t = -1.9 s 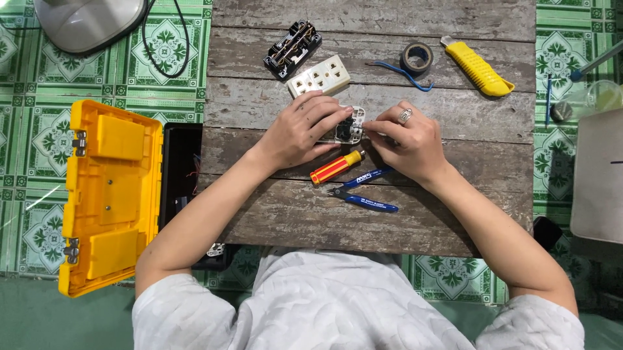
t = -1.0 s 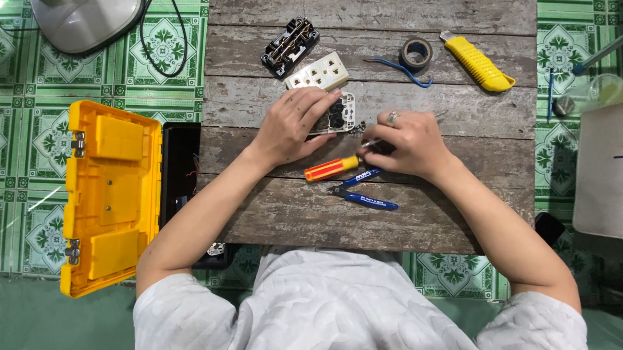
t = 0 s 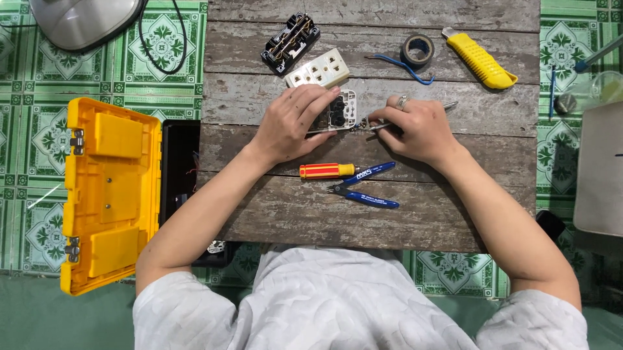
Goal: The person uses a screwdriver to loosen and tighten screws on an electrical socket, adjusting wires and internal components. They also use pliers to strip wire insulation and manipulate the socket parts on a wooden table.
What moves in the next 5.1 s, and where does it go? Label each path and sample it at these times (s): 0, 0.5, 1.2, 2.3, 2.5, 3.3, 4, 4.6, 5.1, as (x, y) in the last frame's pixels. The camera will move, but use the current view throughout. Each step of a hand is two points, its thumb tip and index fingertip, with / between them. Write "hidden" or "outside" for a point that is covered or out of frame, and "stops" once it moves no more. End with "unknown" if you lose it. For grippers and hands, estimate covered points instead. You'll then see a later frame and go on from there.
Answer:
white socket module with dark back: (332, 111) (335, 112) (329, 139) (327, 153) (325, 150) (306, 131) (306, 104) (291, 88) (293, 89)
slim silver metal tool: (409, 118) (409, 117) (408, 117) (429, 95) (426, 87) (402, 71) (403, 73) (413, 67) (405, 72)
short blue wire: (403, 66) (403, 66) (403, 66) (387, 56) (367, 46) stops
left hand: (337, 128)/(338, 90) (338, 129)/(339, 94) (317, 109)/(316, 111) (333, 177)/(329, 126) (331, 182)/(329, 127) (310, 147)/(319, 106) (300, 105)/(313, 79) (275, 76)/(307, 69) (276, 76)/(307, 70)
right hand: (375, 125)/(375, 120) (376, 130)/(374, 118) (379, 130)/(378, 118) (401, 83)/(397, 77) (397, 73)/(397, 61) (376, 63)/(371, 59) (376, 59)/(380, 57) (397, 43)/(397, 42) (385, 55)/(388, 54)

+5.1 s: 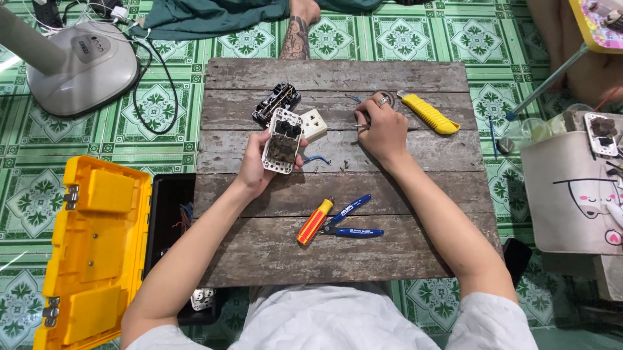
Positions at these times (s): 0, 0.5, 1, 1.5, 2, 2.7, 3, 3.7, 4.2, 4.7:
white socket module with dark back: (283, 142) (283, 142) (284, 143) (285, 143) (290, 148) (294, 141) (292, 149) (295, 144) (304, 149) (307, 152)
slim silver metal tool: (375, 125) (373, 125) (373, 125) (360, 130) (353, 148) (352, 138) (350, 147) (342, 159) (342, 161) (351, 152)
left hand: (269, 132)/(295, 126) (270, 132)/(295, 125) (271, 132)/(296, 125) (272, 132)/(296, 126) (275, 136)/(296, 125) (280, 144)/(289, 117) (291, 153)/(288, 115) (285, 143)/(299, 124) (295, 151)/(300, 125) (293, 151)/(297, 131)
right hand: (358, 113)/(360, 112) (356, 115)/(358, 115) (355, 119)/(356, 116) (351, 135)/(345, 125) (339, 159)/(335, 148) (351, 138)/(341, 139) (358, 147)/(337, 145) (341, 160)/(335, 158) (342, 157)/(346, 159) (345, 155)/(343, 153)

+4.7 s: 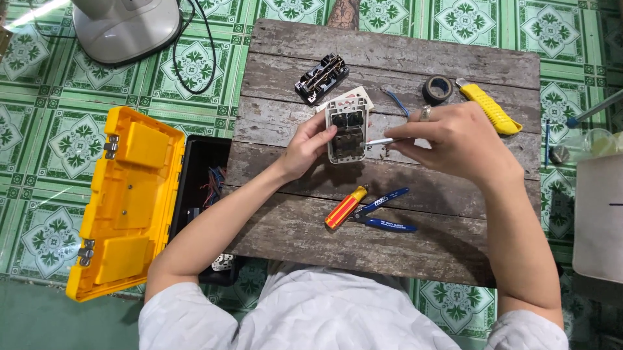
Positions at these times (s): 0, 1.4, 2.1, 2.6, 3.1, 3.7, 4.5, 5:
white socket module with dark back: (347, 131) (353, 140) (351, 143) (351, 143) (351, 142) (351, 144) (356, 143) (365, 145)
slim silver metal tool: (401, 139) (397, 149) (403, 144) (405, 142) (409, 144) (407, 141) (404, 139) (450, 117)
left hand: (332, 128)/(339, 107) (356, 175)/(358, 100) (357, 173)/(357, 106) (356, 171)/(357, 104) (356, 171)/(357, 104) (355, 171)/(354, 105) (355, 171)/(346, 102) (363, 174)/(362, 107)
right hand: (394, 141)/(391, 139) (414, 144)/(405, 138) (421, 135)/(410, 133) (422, 135)/(411, 131) (423, 135)/(410, 132) (424, 132)/(414, 132) (415, 130)/(405, 130) (441, 110)/(441, 102)

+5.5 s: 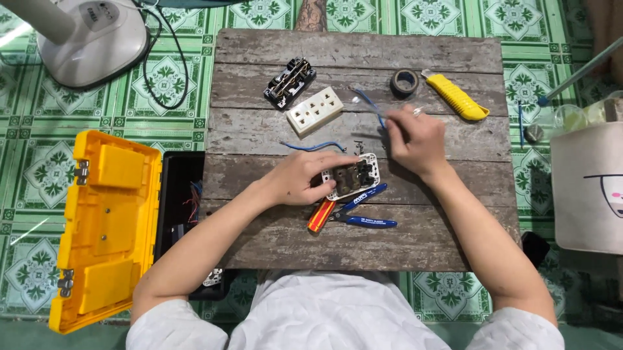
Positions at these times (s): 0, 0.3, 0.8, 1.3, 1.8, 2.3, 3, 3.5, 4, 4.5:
slim silver metal tool: (389, 119) (380, 122) (383, 119) (384, 120) (381, 118) (382, 117) (370, 125) (367, 123) (360, 127) (360, 129)
left hand: (331, 182)/(358, 162) (323, 152)/(326, 144) (307, 128)/(299, 98) (309, 124)/(304, 98) (311, 131)/(301, 93) (308, 133)/(301, 100) (313, 136)/(316, 112) (317, 135)/(320, 112) (316, 134)/(318, 110) (317, 136)/(323, 117)
right hand: (387, 121)/(385, 116) (380, 127)/(382, 124) (384, 126)/(385, 117) (383, 126)/(385, 118) (383, 125)/(385, 118) (384, 125)/(388, 116) (376, 127)/(368, 126) (368, 122)/(362, 124) (368, 128)/(358, 127) (362, 129)/(357, 129)

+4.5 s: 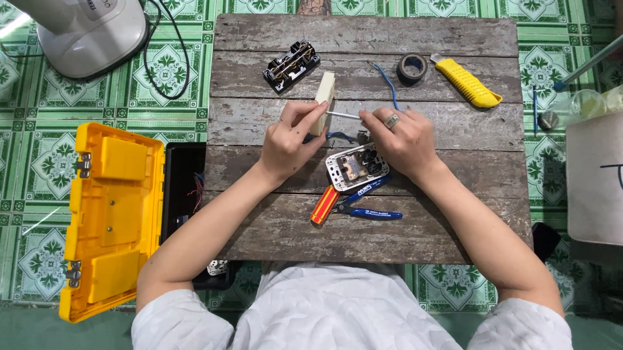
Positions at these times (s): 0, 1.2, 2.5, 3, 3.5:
white socket module with dark back: (357, 167) (357, 167) (358, 167) (356, 156) (384, 119)
slim silver metal tool: (365, 118) (369, 122) (396, 107) (390, 107) hidden
left hand: (320, 125)/(327, 106) (325, 128)/(333, 114) (358, 190)/(359, 154) (355, 174)/(350, 148) (354, 159)/(342, 119)
right hand: (367, 118)/(362, 117) (367, 119)/(366, 120) (406, 116)/(398, 101) (383, 154)/(373, 129) (386, 136)/(401, 114)

